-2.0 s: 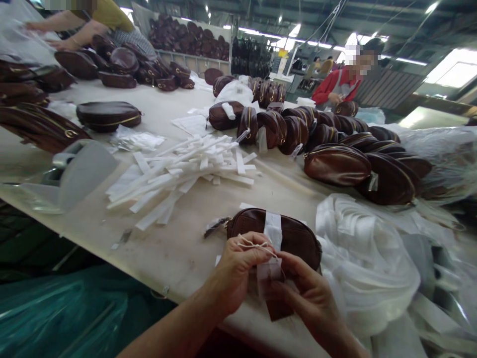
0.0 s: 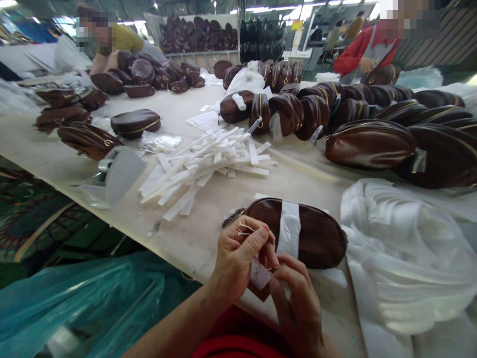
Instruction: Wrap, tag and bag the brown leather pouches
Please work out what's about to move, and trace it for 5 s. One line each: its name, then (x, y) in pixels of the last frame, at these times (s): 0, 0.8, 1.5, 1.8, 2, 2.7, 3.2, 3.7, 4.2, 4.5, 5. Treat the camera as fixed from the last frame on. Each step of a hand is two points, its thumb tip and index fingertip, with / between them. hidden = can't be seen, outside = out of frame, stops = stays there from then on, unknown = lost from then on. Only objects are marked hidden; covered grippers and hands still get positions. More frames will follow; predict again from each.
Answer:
brown paper hang tag with string: (259, 278) (261, 270) (259, 266) (255, 281) (261, 278) hidden hidden (259, 255) (265, 225) (265, 223) (270, 225)
left hand: (268, 228)/(270, 238) (269, 231)/(265, 239) (264, 230)/(259, 236) (264, 225)/(259, 234) (266, 227)/(261, 234) (290, 286)/(292, 292) (254, 263)/(256, 270) (234, 226)/(239, 226) (238, 214)/(243, 208) (237, 214)/(239, 202) (238, 216)/(243, 214)
right hand: (276, 280)/(269, 277) (261, 284)/(256, 271) (271, 291)/(263, 295) (262, 304)/(260, 284) (262, 292)/(256, 289) (292, 298)/(288, 267) (259, 270)/(249, 262) (250, 225)/(252, 236) (245, 198)/(252, 209) (238, 198)/(247, 208) (242, 206)/(249, 214)

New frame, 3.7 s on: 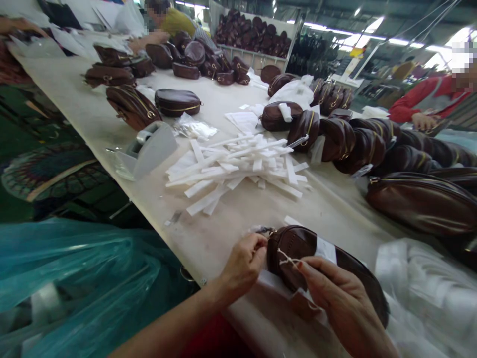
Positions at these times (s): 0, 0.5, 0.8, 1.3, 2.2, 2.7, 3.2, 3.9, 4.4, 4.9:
brown leather pouch with white band: (326, 271) (324, 282) (324, 283) (323, 281) (318, 278) stops
brown paper hang tag with string: (304, 304) (308, 264) (304, 259) (305, 261) (304, 247) (304, 247) (306, 251) hidden hidden hidden
left hand: (265, 249)/(271, 250) (263, 231)/(271, 227) (262, 231)/(268, 219) (263, 233)/(270, 233) (261, 235)/(265, 232) (264, 235)/(270, 233) (259, 231)/(258, 232) (257, 229)/(257, 229) (258, 230)/(258, 229) (260, 225)/(257, 223)
right hand: (300, 264)/(291, 272) (288, 223)/(289, 236) (275, 218)/(280, 231) (273, 226)/(278, 236) (274, 228)/(270, 237) (274, 227)/(270, 236) (270, 226)/(261, 227) (268, 225)/(264, 230) (267, 225)/(263, 226) (265, 219)/(264, 223)

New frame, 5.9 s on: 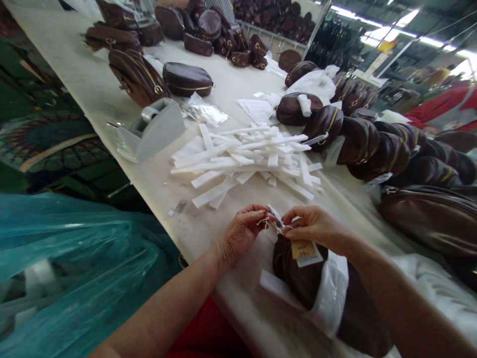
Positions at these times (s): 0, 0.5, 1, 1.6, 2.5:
brown paper hang tag with string: (305, 250) (290, 240) (279, 228) (278, 224) (265, 221)
left hand: (266, 215)/(266, 212) (272, 226)/(272, 207) (271, 230)/(273, 204) (270, 225)/(269, 198) (279, 225)/(268, 210)
right hand: (282, 235)/(282, 229) (289, 230)/(287, 229) (286, 226)/(281, 222) (278, 217)/(272, 223) (264, 230)/(267, 229)

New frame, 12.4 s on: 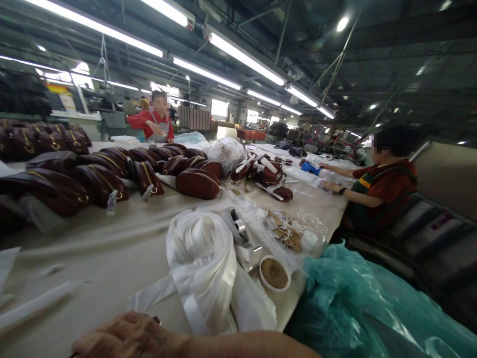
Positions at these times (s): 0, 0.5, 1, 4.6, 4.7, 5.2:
brown leather pouch: hidden hidden (82, 353) outside outside outside
wide translucent white wrapping strip: (151, 295) (151, 295) (151, 295) outside outside outside

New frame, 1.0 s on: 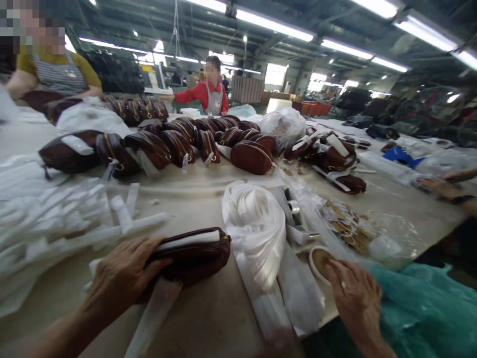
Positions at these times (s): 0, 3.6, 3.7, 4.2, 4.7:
brown leather pouch: (179, 261) (170, 278) (169, 275) (188, 276) (193, 276)
wide translucent white wrapping strip: (155, 314) (141, 326) (139, 321) (171, 280) (174, 280)
left hand: (167, 256)/(165, 239) (124, 253)/(144, 233) (135, 246)/(150, 234) (182, 246)/(180, 248) (184, 243)/(180, 248)
right hand: (325, 269)/(325, 265) (187, 318)/(194, 310) (181, 357)/(193, 341) (200, 351)/(210, 357) (189, 239)/(179, 235)

